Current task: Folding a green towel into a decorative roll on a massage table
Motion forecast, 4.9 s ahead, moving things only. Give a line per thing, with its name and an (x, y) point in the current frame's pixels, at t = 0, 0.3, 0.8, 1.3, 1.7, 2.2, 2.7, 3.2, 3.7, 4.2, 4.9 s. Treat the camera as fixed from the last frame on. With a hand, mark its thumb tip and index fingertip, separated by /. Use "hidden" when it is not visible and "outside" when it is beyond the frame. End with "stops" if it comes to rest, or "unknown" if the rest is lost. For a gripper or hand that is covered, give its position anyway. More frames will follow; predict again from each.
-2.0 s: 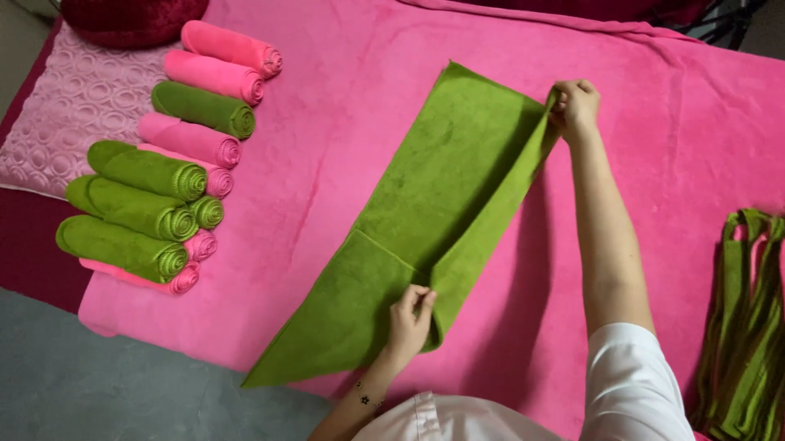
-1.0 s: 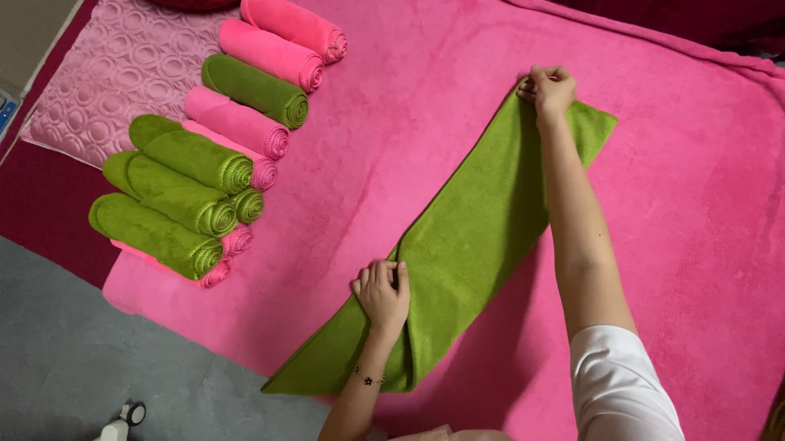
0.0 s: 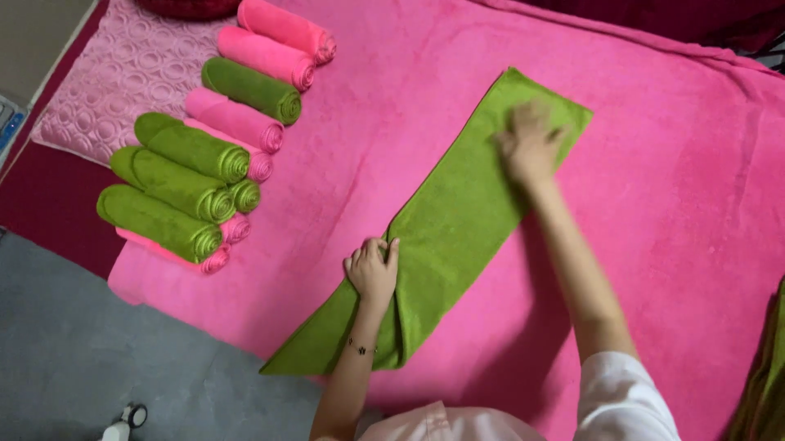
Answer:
green towel: (442, 227) (448, 224) (448, 241) (441, 246) (442, 250) (441, 252) (444, 245) (442, 243) (471, 413) (501, 331) (511, 311)
left hand: (399, 241)/(385, 249) (400, 236)/(389, 245) (399, 236)/(385, 238) (373, 348)/(346, 320) (306, 367)/(281, 363) (410, 359)/(414, 346) (403, 375)/(405, 361) (367, 377)/(373, 356) (295, 398)/(307, 383) (368, 259)/(365, 253) (342, 296)/(321, 299)
right hand: (496, 134)/(515, 105) (393, 293)/(397, 253) (376, 418)/(367, 382) (396, 381)/(390, 346) (395, 419)/(383, 399) (449, 351)/(433, 328) (534, 199)/(516, 181) (600, 162)/(586, 147) (745, 411)/(731, 396) (679, 310)/(691, 303) (696, 330)/(716, 331)

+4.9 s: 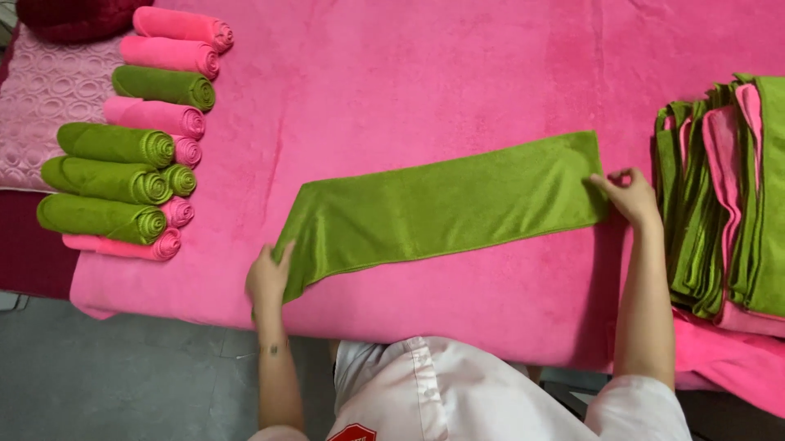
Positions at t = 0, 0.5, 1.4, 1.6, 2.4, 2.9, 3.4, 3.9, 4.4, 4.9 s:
green towel: (442, 211) (431, 213) (433, 212) (430, 212) (432, 210) (432, 212) (432, 210) (426, 213) stops
left hand: (292, 241)/(277, 255) (248, 267)/(233, 280) (401, 208)/(377, 184) (402, 208)/(377, 184) (403, 206)/(375, 181) (270, 282)/(236, 276) (382, 211)/(351, 189) (380, 212)/(351, 190) (379, 212)/(349, 189) (328, 244)/(295, 226)
right hand: (590, 177)/(609, 178) (605, 208)/(617, 202) (512, 176)/(536, 150) (580, 162)/(616, 150) (498, 173)/(518, 146) (468, 183)/(489, 158) (409, 226)/(422, 194) (583, 196)/(616, 182) (550, 145)/(573, 125) (590, 175)/(620, 164)

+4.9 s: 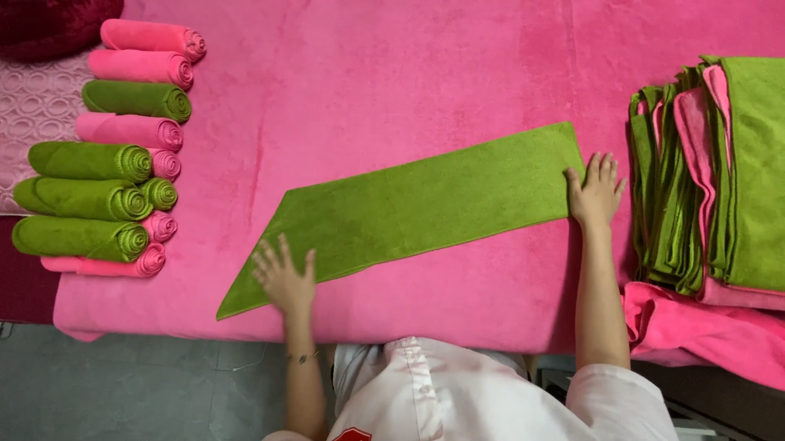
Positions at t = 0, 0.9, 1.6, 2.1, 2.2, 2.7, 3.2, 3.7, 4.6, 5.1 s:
green towel: (408, 209) (396, 217) (400, 210) (372, 225) (369, 228) (358, 231) (361, 236) stops
left hand: (314, 250)/(280, 234) (527, 127)/(527, 114) (556, 111)/(538, 120) (448, 162)/(447, 147) (434, 169)/(433, 154) (447, 173)/(456, 163) (486, 195)/(490, 163) (419, 179)/(418, 154) (484, 177)/(485, 176) (467, 177)/(467, 178)
right hand: (567, 165)/(595, 152) (570, 207)/(575, 214) (560, 213)/(574, 214) (469, 252)/(477, 247) (457, 254)/(464, 250) (466, 230)/(471, 220) (459, 229)/(497, 207) (400, 276)/(424, 241) (499, 242)/(508, 226) (492, 258)/(491, 230)

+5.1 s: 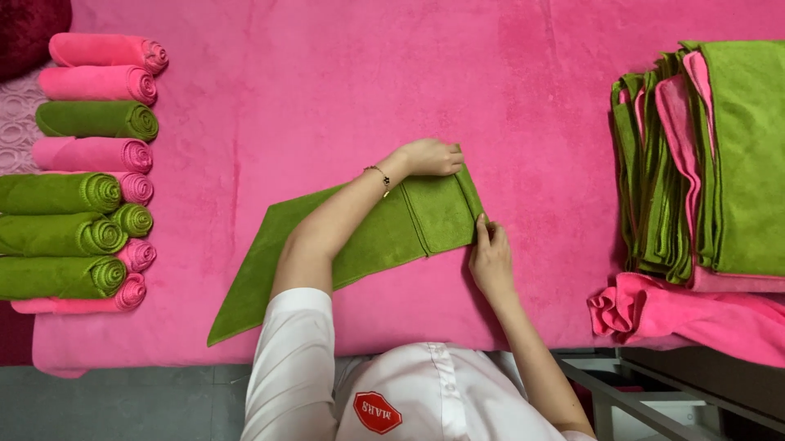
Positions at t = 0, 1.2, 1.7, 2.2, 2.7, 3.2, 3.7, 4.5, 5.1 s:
green towel: (356, 235) (348, 232) (344, 230) (347, 231) (369, 224) (370, 225) (370, 225) (376, 221) (380, 218)
left hand: (452, 166)/(452, 166) (446, 167)/(445, 169) (436, 177)/(439, 168) (452, 166)/(452, 164) (460, 154)/(467, 150) (434, 176)/(446, 165) (448, 162)/(450, 161) (423, 178)/(445, 161) (425, 163)/(438, 153)
right hand: (482, 244)/(479, 217) (467, 228)/(459, 209) (463, 241)/(450, 213) (452, 225)/(458, 196) (472, 209)/(477, 191) (448, 219)/(449, 197) (451, 212)/(463, 190) (441, 213)/(448, 194) (440, 213)/(454, 185)

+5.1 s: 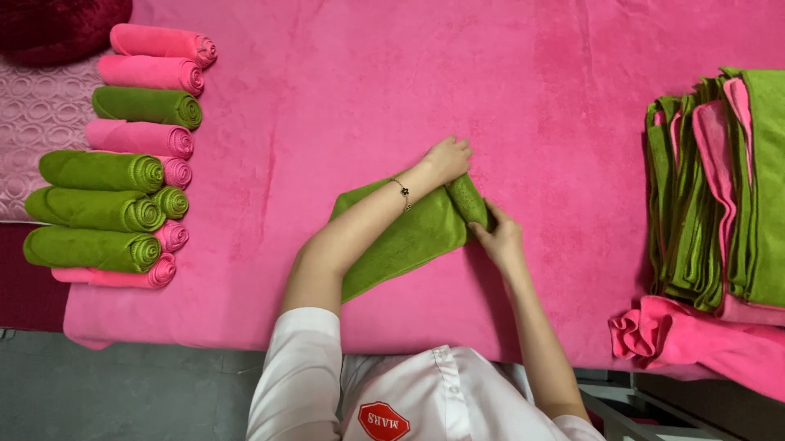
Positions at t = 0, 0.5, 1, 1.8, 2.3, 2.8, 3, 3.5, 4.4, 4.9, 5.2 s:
green towel: (405, 224) (425, 218) (420, 225) (431, 217) (421, 213) (451, 191) (455, 190) (459, 187) (451, 193) (464, 180) (462, 175)
left hand: (453, 174)/(467, 165) (463, 170)/(483, 150) (447, 185)/(473, 158) (459, 162)/(476, 147) (443, 181)/(464, 155) (460, 148)/(467, 131) (459, 141)/(465, 133) (461, 143)/(468, 132) (461, 194)/(475, 150) (458, 177)/(473, 140) (450, 165)/(474, 135)
right hand: (467, 225)/(483, 198) (482, 209)/(493, 189) (480, 218)/(497, 186) (476, 206)/(490, 180) (466, 212)/(483, 183) (491, 183)/(498, 151) (453, 201)/(460, 172) (383, 301)/(385, 254) (486, 194)/(491, 162) (423, 252)/(440, 213) (426, 254)/(443, 217)

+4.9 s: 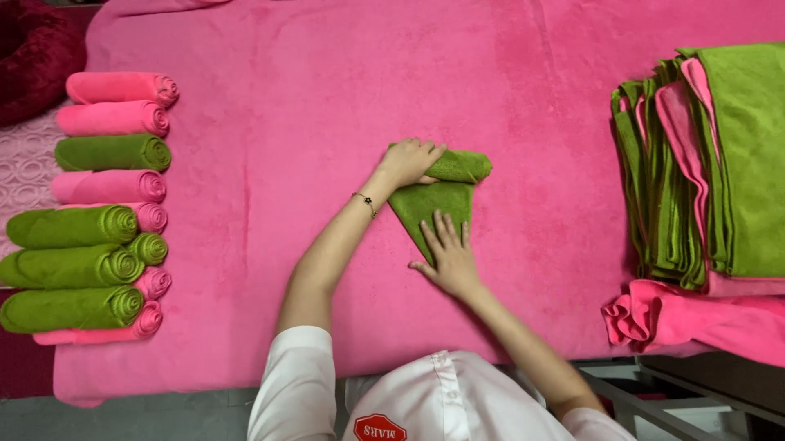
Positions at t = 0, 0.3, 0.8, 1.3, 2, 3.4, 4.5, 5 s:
green towel: (439, 186) (437, 181) (434, 198) (436, 195) (438, 193) (428, 222) (462, 233) (459, 233)
left hand: (434, 183)/(444, 144) (425, 172)/(444, 140) (433, 219)/(439, 183) (432, 200)/(445, 157) (441, 199)/(439, 161) (439, 236)/(442, 193) (474, 243)/(477, 220) (465, 243)/(463, 227)
right hand: (408, 263)/(419, 222) (411, 264)/(423, 226) (424, 279)/(431, 249) (436, 286)/(441, 261) (453, 283)/(445, 271) (476, 246)/(476, 257) (482, 239)/(498, 259) (479, 229)/(479, 235)

